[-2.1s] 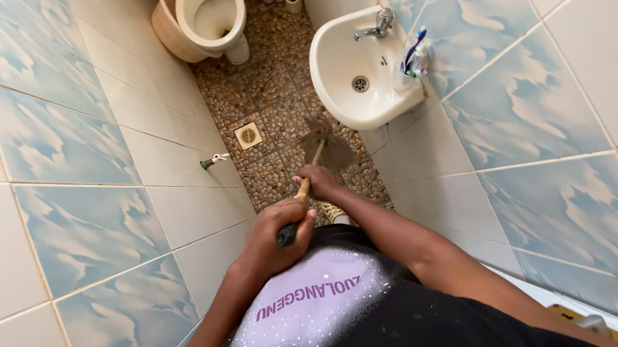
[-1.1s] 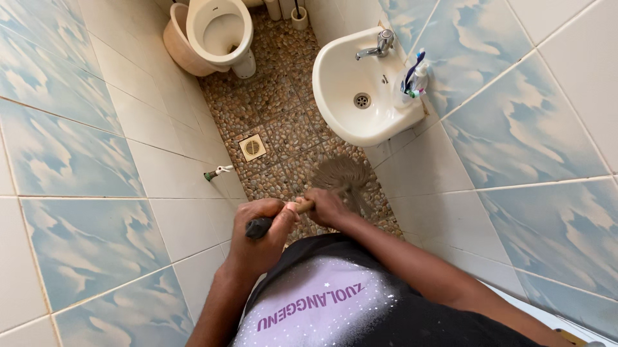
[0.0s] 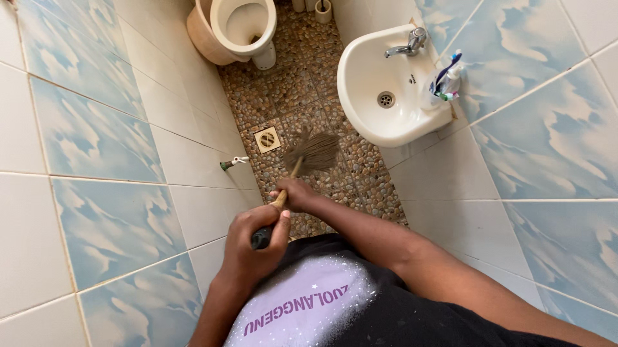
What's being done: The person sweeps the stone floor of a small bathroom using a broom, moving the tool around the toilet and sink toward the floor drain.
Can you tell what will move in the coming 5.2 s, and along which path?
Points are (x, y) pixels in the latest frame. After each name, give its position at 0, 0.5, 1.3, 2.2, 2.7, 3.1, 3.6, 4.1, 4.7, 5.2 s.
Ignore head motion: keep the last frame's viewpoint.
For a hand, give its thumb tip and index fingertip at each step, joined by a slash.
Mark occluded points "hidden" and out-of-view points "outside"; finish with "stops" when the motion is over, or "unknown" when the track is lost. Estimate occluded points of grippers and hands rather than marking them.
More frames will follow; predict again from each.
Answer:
string mop with wooden handle: (296, 169) (311, 167) (368, 204) (355, 166) (393, 206) (362, 160) (384, 188) (384, 197) (396, 183) (401, 194)
left hand: (285, 214)/(274, 230) (307, 212)/(305, 216) (306, 201)/(303, 216) (354, 211)/(342, 224) (352, 170)/(345, 201) (368, 188)/(355, 205) (355, 183)/(341, 208) (339, 190)/(328, 213) (371, 203)/(354, 222) (372, 206)/(354, 231)
right hand: (272, 196)/(278, 196) (294, 191)/(297, 188) (329, 208)/(331, 209) (324, 180)/(328, 186) (341, 208)/(344, 215) (325, 177)/(334, 184) (340, 204)/(346, 205) (333, 194)/(339, 206) (358, 194)/(355, 198) (350, 191)/(352, 198)

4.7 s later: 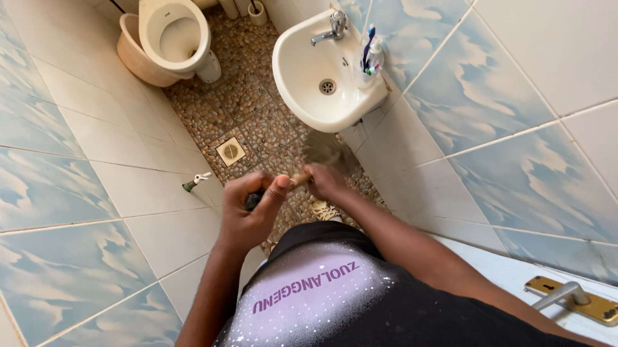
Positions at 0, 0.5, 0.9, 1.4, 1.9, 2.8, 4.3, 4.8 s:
string mop with wooden handle: (328, 160) (334, 170) (315, 134) (315, 136) (329, 169) (249, 95) outside (189, 0)
left hand: (283, 181)/(275, 203) (284, 183)/(272, 210) (313, 184)/(297, 205) (310, 180)/(297, 197) (266, 166)/(264, 194) (261, 145)/(253, 155) outside/(123, 3) (165, 14)/(153, 27)
right hand: (307, 179)/(305, 184) (298, 178)/(303, 185) (291, 156)/(302, 161) (300, 156)/(304, 162) (306, 193)/(308, 192) (256, 133)/(265, 123) (179, 52)/(197, 54) (194, 55)/(207, 55)

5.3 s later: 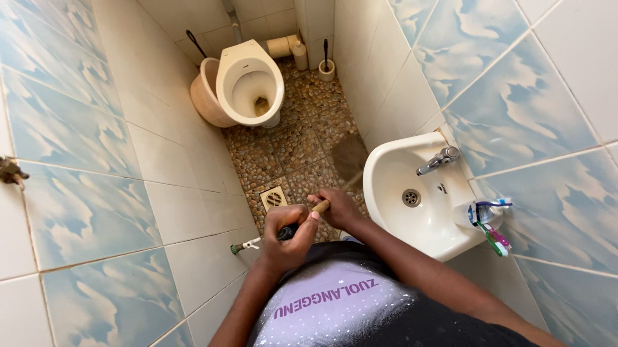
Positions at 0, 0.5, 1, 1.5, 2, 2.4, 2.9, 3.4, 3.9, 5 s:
string mop with wooden handle: (351, 181) (326, 155) (275, 172) (276, 179) (316, 166) (272, 181) (249, 190) (297, 169) (287, 178) (244, 187)
left hand: (316, 214)/(297, 233) (316, 209)/(309, 228) (282, 240)/(274, 258) (296, 234)/(288, 249) (316, 233)/(298, 248) (261, 256)/(250, 273) (268, 251)/(256, 266) (297, 234)/(283, 250) (277, 231)/(265, 251) (233, 233)/(227, 256)
right hand: (311, 198)/(324, 205) (300, 175)/(308, 181) (263, 205)/(272, 204) (268, 207)/(283, 209) (301, 192)/(314, 199) (259, 216)/(270, 217) (249, 225)/(261, 224) (281, 200)/(293, 202) (270, 208)/(284, 212) (239, 223)/(256, 224)

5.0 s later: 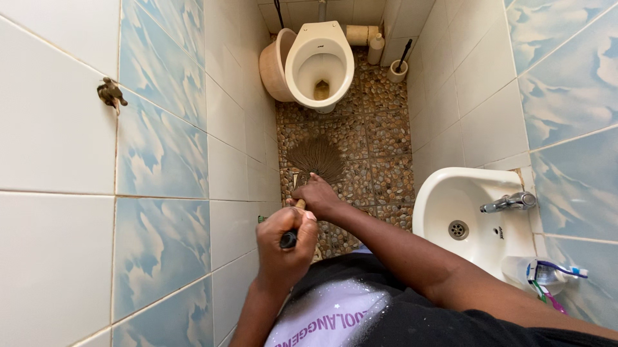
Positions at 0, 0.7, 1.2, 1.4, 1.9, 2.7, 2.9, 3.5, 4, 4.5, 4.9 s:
string mop with wooden handle: (313, 170) (311, 163) (309, 174) (314, 178) (344, 146) (277, 150) (291, 144) (366, 141) (348, 149) (295, 172) (374, 173)
left hand: (310, 216)/(299, 236) (326, 241)/(318, 253) (308, 252)/(300, 269) (323, 256)/(317, 269) (353, 220)/(340, 234) (307, 217)/(300, 230) (328, 211)/(321, 225) (402, 206)/(388, 220) (348, 230)/(335, 240) (314, 237)/(306, 246) (374, 220)/(358, 230)
right hand: (286, 201)/(301, 207) (298, 194)/(308, 199) (290, 208)/(300, 209) (297, 206)/(306, 209) (328, 174)/(337, 177) (275, 189)/(282, 185) (289, 186)/(298, 182) (348, 170)/(357, 172) (326, 178)/(334, 183) (283, 203)/(292, 200) (345, 193)/(352, 192)

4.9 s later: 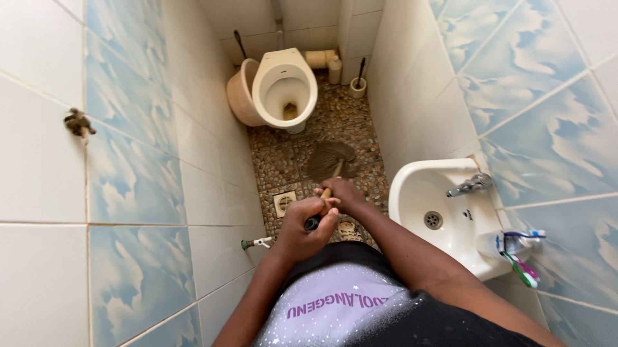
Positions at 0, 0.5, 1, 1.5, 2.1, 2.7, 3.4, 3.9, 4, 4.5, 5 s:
string mop with wooden handle: (337, 171) (330, 175) (309, 175) (368, 134) (388, 159) (375, 144) (301, 180) (362, 173) (367, 176) (299, 201) (274, 208)
left hand: (335, 211)/(323, 223) (314, 224)/(300, 240) (353, 217)/(339, 229) (387, 196)/(367, 203) (367, 187)/(360, 201) (377, 196)/(365, 211) (340, 212)/(329, 226) (393, 229)/(376, 237) (381, 235)/(363, 244) (280, 268)/(267, 284) (303, 270)/(287, 283)
right hand: (318, 195)/(325, 194) (304, 199)/(307, 202) (305, 201)/(305, 203) (349, 158)/(348, 159) (347, 180)/(354, 182) (346, 166)/(352, 174) (288, 203)/(300, 206) (344, 190)/(354, 198) (347, 193)/(356, 201) (276, 224)/(287, 227) (271, 231)/(279, 231)

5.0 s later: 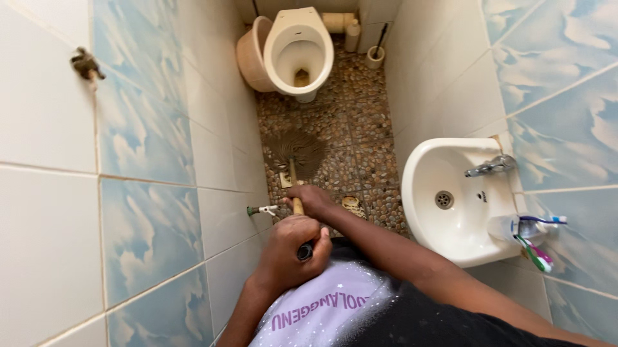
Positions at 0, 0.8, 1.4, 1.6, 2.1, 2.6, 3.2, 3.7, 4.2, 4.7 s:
string mop with wooden handle: (293, 173) (387, 149) (331, 151) (333, 153) (311, 190) (329, 277) (358, 287) (396, 314) (342, 314) (301, 337)
left hand: (326, 234)/(309, 245) (365, 197)/(348, 209) (369, 200)/(358, 215) (370, 204)/(359, 217) (307, 274)/(297, 287) outside outside outside outside outside
right hand: (284, 201)/(292, 201) (345, 171)/(350, 180) (306, 186)/(314, 189) (310, 184)/(317, 188) (289, 210)/(297, 211) (291, 290)/(297, 283) (328, 297)/(338, 294) (345, 309)/(353, 309) (310, 304)/(318, 306) (281, 326)/(291, 320)

